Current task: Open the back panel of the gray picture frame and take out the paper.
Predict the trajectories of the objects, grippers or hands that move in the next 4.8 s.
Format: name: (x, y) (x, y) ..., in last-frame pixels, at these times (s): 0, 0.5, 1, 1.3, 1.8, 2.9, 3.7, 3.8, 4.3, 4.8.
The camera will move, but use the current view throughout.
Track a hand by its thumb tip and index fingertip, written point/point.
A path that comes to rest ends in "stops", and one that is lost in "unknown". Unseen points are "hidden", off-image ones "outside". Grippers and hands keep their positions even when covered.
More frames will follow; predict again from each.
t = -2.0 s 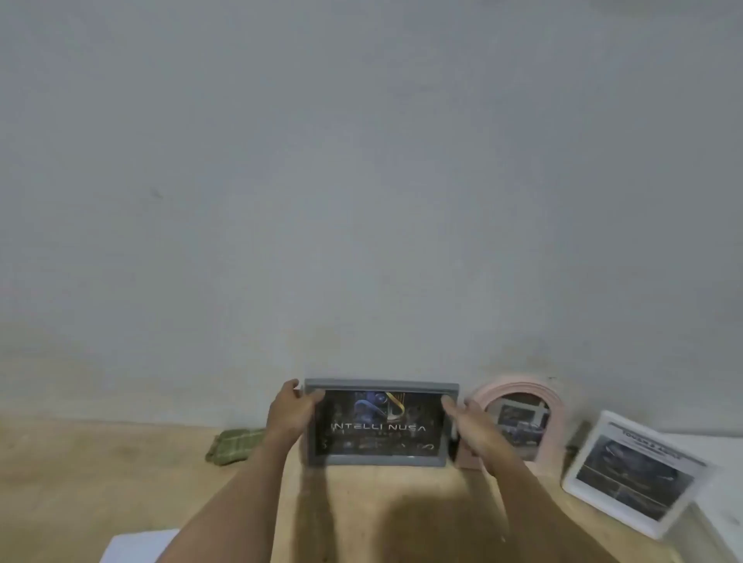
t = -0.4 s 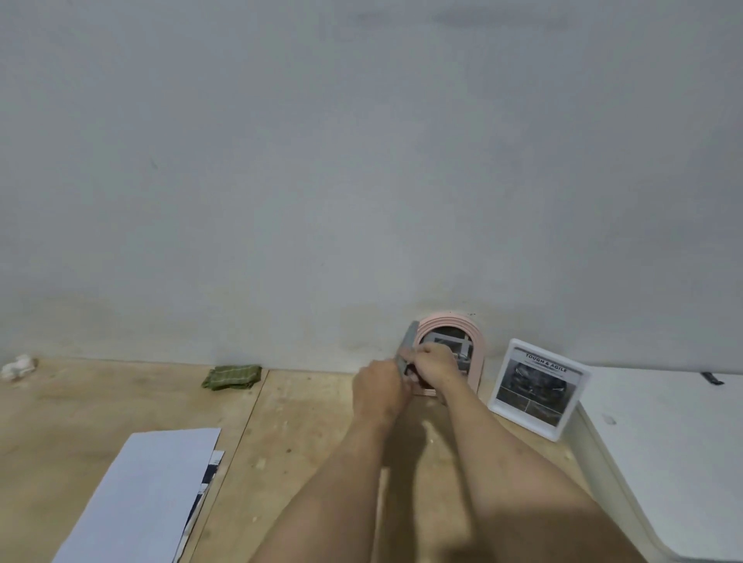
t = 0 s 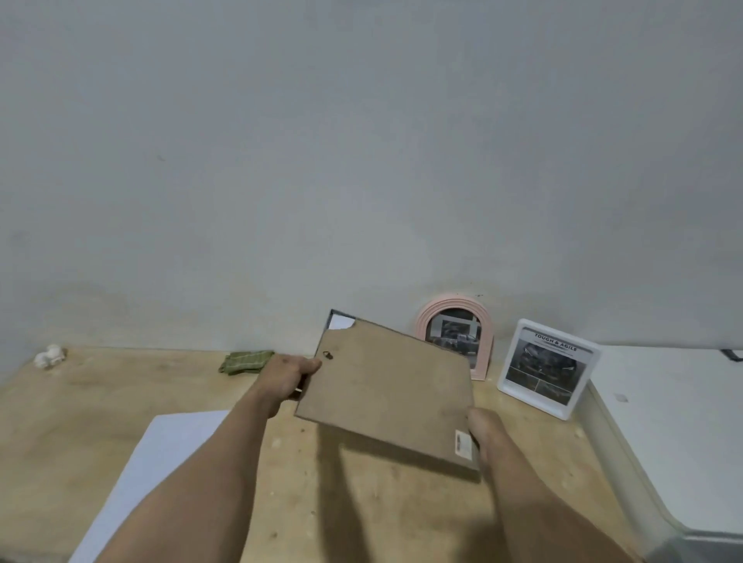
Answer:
gray picture frame: (389, 390) (347, 464) (319, 492) stops
brown frame back panel: (389, 390) (347, 464) (320, 492) (319, 494) (329, 492) (352, 468) (506, 506) (505, 506) (513, 509) (513, 509)
paper with dark logo print and white back: (341, 322) (290, 408) (269, 431) (328, 494) (328, 494) (328, 494) (328, 494) (328, 494) (328, 494) (328, 481)
left hand: (317, 366)/(320, 376) (271, 459)/(272, 468) (255, 470)/(254, 480) (289, 451)/(281, 447) (299, 422)/(287, 442) (300, 414)/(298, 430) (438, 481)/(438, 481) (438, 482)/(438, 479) (400, 473)/(403, 471) (273, 486)/(268, 477)

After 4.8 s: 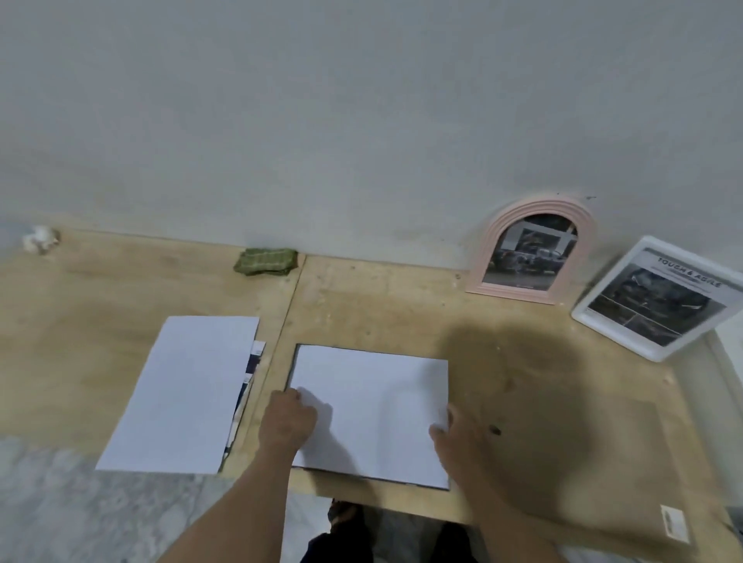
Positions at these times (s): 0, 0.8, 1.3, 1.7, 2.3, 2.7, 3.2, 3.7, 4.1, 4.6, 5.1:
paper with dark logo print and white back: (369, 414) (362, 412) (319, 396) (190, 381) (86, 362) stops
white paper with blue Intelli Nusa logo: (186, 392) (186, 392) (186, 392) (186, 392) (186, 392) (186, 392) (196, 391) (195, 402) (303, 396) (366, 427) (361, 415)
left hand: (305, 410)/(298, 397) (307, 392)/(299, 390) (246, 403)/(247, 399) (112, 441)/(103, 443) (17, 418)/(16, 422) (54, 438)/(70, 459) (118, 458)/(97, 475) (97, 472)/(113, 456) (204, 416)/(201, 419) (288, 389)/(290, 385) (286, 385)/(288, 385)
right hand: (435, 427)/(437, 413) (429, 431)/(437, 417) (397, 398)/(392, 403) (261, 343)/(274, 347) (125, 299)/(125, 298) (175, 319)/(182, 313) (207, 327)/(223, 310) (226, 345)/(241, 355) (355, 369)/(362, 370) (445, 443)/(447, 459) (442, 427)/(441, 435)

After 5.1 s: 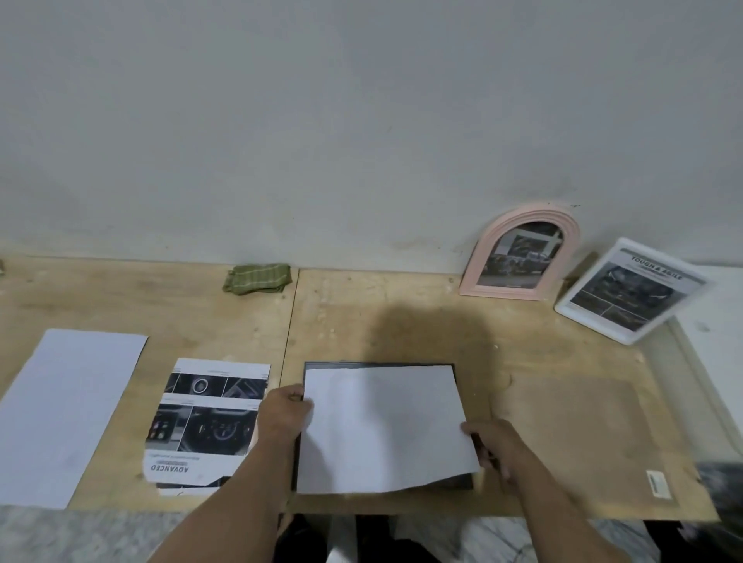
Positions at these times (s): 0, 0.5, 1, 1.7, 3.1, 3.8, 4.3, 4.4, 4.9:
brown frame back panel: (578, 439) (578, 439) (578, 439) (580, 440) (381, 427) (382, 424) (381, 417) stops
white paper with blue Intelli Nusa logo: (384, 428) (386, 421) (387, 424) (399, 424) (399, 424) (319, 373) (312, 373) (317, 377) (303, 390)
left hand: (306, 408)/(312, 409) (309, 398)/(316, 397) (321, 389)/(329, 377) (517, 414)/(503, 414) (295, 431)/(302, 429) (302, 428)/(304, 423) (302, 421)/(304, 423) (309, 447)/(310, 428) (308, 475)/(311, 457)
right hand: (466, 430)/(466, 438) (464, 425)/(473, 425) (472, 429)/(476, 432) (642, 446)/(646, 455) (470, 452)/(464, 444) (462, 440)/(461, 444) (453, 451)/(450, 435) (460, 447)/(457, 432) (462, 456)/(460, 412)

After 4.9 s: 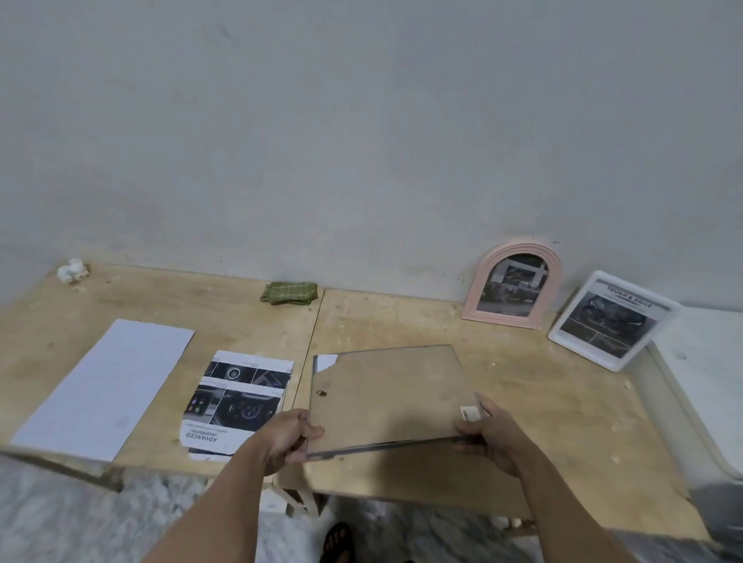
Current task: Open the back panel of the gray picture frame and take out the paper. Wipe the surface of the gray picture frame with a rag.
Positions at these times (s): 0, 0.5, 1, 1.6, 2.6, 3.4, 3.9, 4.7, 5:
gray picture frame: (391, 400) (406, 392) (421, 323) (341, 332) (258, 343) (228, 359) (240, 336) (291, 346) (325, 324)
brown frame back panel: (391, 399) (410, 398) (428, 329) hidden hidden hidden hidden hidden hidden
white paper with blue Intelli Nusa logo: (325, 362) (338, 349) (376, 314) (340, 337) (250, 337) (220, 346) (231, 327) (285, 339) (321, 318)
green checked rag: (289, 293) (289, 293) (289, 293) (289, 293) (289, 293) (281, 296) (275, 288) (337, 390) (365, 275)
left hand: (322, 438)/(325, 428) (345, 443)/(333, 409) (404, 329)/(388, 334) (284, 342)/(292, 350) (190, 333)/(194, 333) (166, 331)/(173, 329) (178, 307)/(183, 302) (248, 316)/(252, 318) (273, 296)/(277, 297)
right hand: (453, 429)/(454, 396) (462, 453)/(475, 428) (469, 332)/(467, 326) (363, 323)/(384, 306) (330, 318)/(331, 350) (288, 297)/(292, 288) (288, 287)/(278, 281) (342, 396)/(325, 388) (382, 287)/(368, 269)

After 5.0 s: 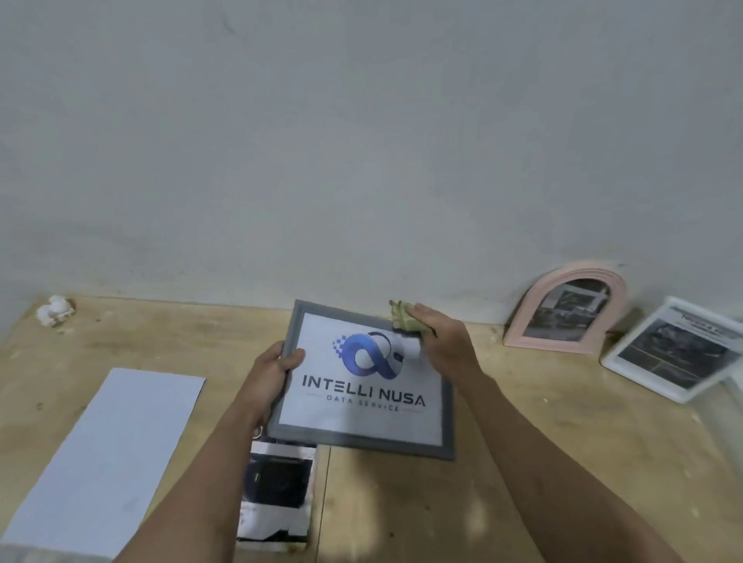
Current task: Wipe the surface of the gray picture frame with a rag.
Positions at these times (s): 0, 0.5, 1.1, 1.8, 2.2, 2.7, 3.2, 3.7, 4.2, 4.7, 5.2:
gray picture frame: (363, 381) (405, 335) (393, 300) (434, 287) (482, 288) (462, 297) (432, 298) (408, 291) (444, 307) (383, 303) (416, 289)
white paper with blue Intelli Nusa logo: (363, 381) (405, 335) (393, 300) (434, 287) (482, 288) (462, 297) (432, 298) (408, 291) (444, 307) (383, 303) (416, 289)
green checked rag: (406, 318) (485, 334) (481, 352) (459, 335) (428, 247) (435, 160) (352, 290) (432, 347) (367, 245) (447, 293) (464, 183)
left hand: (302, 355)/(305, 354) (335, 325)/(339, 324) (319, 289)/(320, 291) (348, 272)/(353, 270) (393, 259)/(398, 250) (371, 276)/(375, 265) (325, 285)/(343, 291) (312, 268)/(324, 272) (341, 271)/(355, 276) (287, 291)/(295, 295) (309, 270)/(320, 277)
right hand: (431, 336)/(411, 312) (489, 326)/(459, 315) (493, 349)/(463, 347) (490, 336)/(450, 328) (441, 272)/(405, 237) (464, 193)/(438, 153) (372, 309)/(339, 278) (454, 360)/(424, 357) (413, 239)/(365, 242) (486, 295)/(447, 290) (504, 200)/(471, 177)

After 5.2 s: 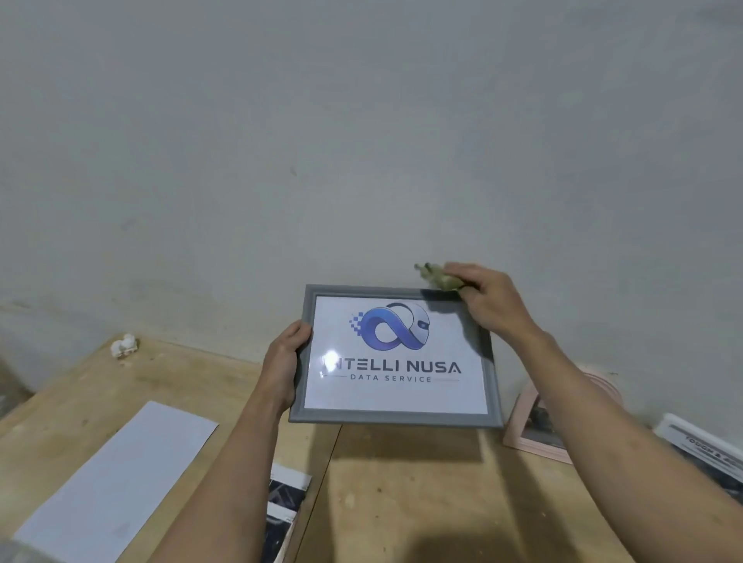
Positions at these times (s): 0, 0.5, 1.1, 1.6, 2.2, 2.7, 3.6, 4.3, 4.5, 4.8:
gray picture frame: (395, 355) (402, 364) (401, 374) (362, 370) (292, 367) (242, 363) (185, 385) (195, 414) (202, 404) (234, 384)
white paper with blue Intelli Nusa logo: (395, 355) (402, 364) (401, 374) (362, 370) (292, 367) (242, 363) (185, 385) (195, 414) (202, 404) (234, 384)
green checked rag: (441, 277) (453, 337) (335, 444) (346, 372) (343, 326) (190, 426) (290, 337) (303, 382) (294, 373) hidden
left hand: (313, 327)/(320, 334) (319, 339)/(327, 345) (317, 361)/(322, 365) (281, 355)/(289, 358) (210, 353)/(218, 354) (162, 358)/(171, 359) (116, 376)/(123, 373) (129, 401)/(137, 403) (137, 390)/(144, 389) (170, 363)/(179, 364)
right hand: (469, 293)/(444, 273) (459, 332)/(440, 316) (364, 427)/(329, 429) (366, 380)/(338, 367) (364, 338)/(339, 325) (208, 435)/(170, 420) (299, 344)/(291, 333) (299, 391)/(303, 374) (285, 376)/(288, 372) (307, 369)/(308, 367)

